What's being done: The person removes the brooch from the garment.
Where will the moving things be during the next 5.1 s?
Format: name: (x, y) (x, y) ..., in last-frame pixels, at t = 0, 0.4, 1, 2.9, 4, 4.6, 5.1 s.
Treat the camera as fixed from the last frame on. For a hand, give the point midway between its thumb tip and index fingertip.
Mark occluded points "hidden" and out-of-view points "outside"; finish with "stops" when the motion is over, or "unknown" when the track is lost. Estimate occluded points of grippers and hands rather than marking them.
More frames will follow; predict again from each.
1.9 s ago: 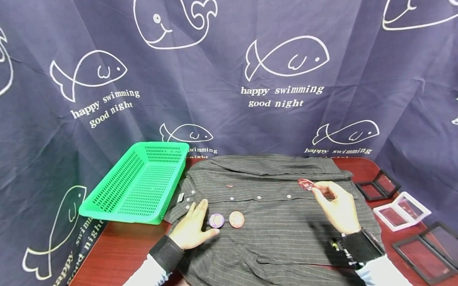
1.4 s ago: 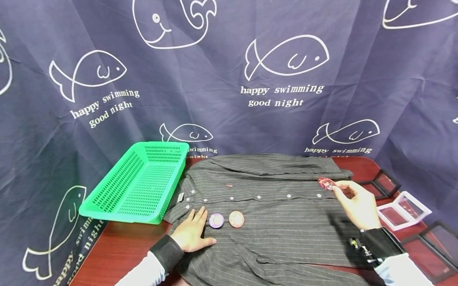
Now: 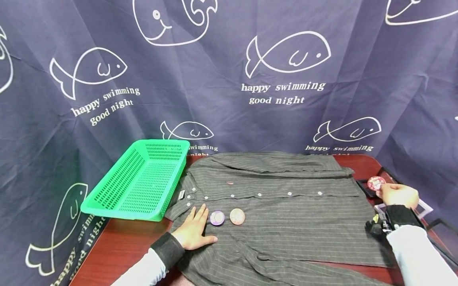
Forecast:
right hand: (391, 188) (391, 196) (385, 195) (388, 192) (382, 188) (387, 177) (399, 171)

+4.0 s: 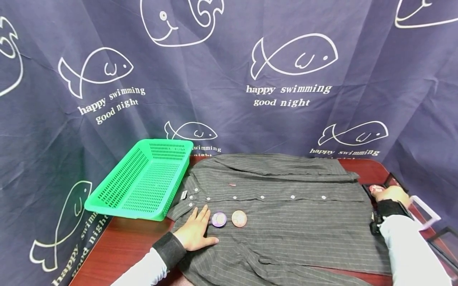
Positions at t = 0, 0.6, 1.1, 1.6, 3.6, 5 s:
right hand: (389, 194) (394, 183) (406, 176) (412, 187) (388, 196) (338, 176)

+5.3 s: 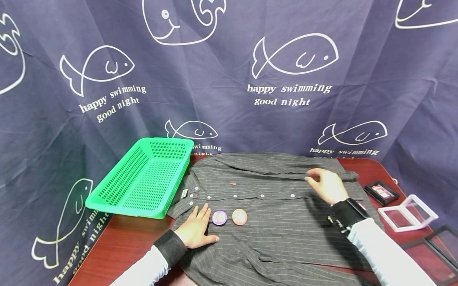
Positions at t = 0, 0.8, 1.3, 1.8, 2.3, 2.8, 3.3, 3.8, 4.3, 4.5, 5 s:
right hand: (312, 176) (246, 197) (234, 207) (231, 214) (231, 217) (231, 216) (230, 216) (228, 216) (225, 216) (226, 217) (226, 220)

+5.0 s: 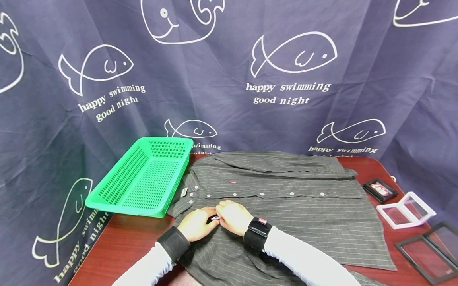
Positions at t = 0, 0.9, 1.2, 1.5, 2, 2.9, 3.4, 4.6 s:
purple round badge: (216, 218) (218, 220) (219, 221) (218, 224) (218, 225) stops
right hand: (225, 219) (228, 221) (228, 223) (226, 225) (226, 228) stops

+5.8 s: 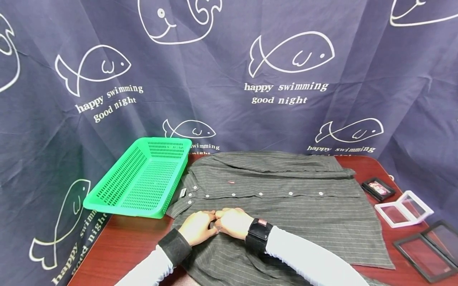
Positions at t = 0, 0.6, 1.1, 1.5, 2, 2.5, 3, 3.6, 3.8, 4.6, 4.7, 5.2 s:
purple round badge: (217, 228) (217, 227) (216, 227) (215, 226) (215, 225) (215, 222) (215, 218) stops
right hand: (224, 230) (224, 229) (224, 230) (223, 231) (225, 229) (227, 225) (226, 222) (223, 220) (224, 221) (226, 219) stops

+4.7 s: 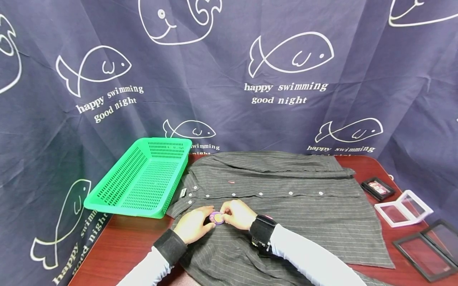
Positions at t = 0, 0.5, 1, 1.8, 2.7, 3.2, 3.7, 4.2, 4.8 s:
purple round badge: (217, 218) (217, 219) (217, 220) (221, 221) (242, 192) (257, 184) (263, 183) (263, 184) (260, 186)
left hand: (218, 219) (218, 223) (217, 224) (218, 224) (218, 223) (218, 224) (220, 220) (231, 205) (242, 193)
right hand: (227, 218) (228, 219) (228, 220) (231, 220) (252, 194) (267, 186) (273, 186) stops

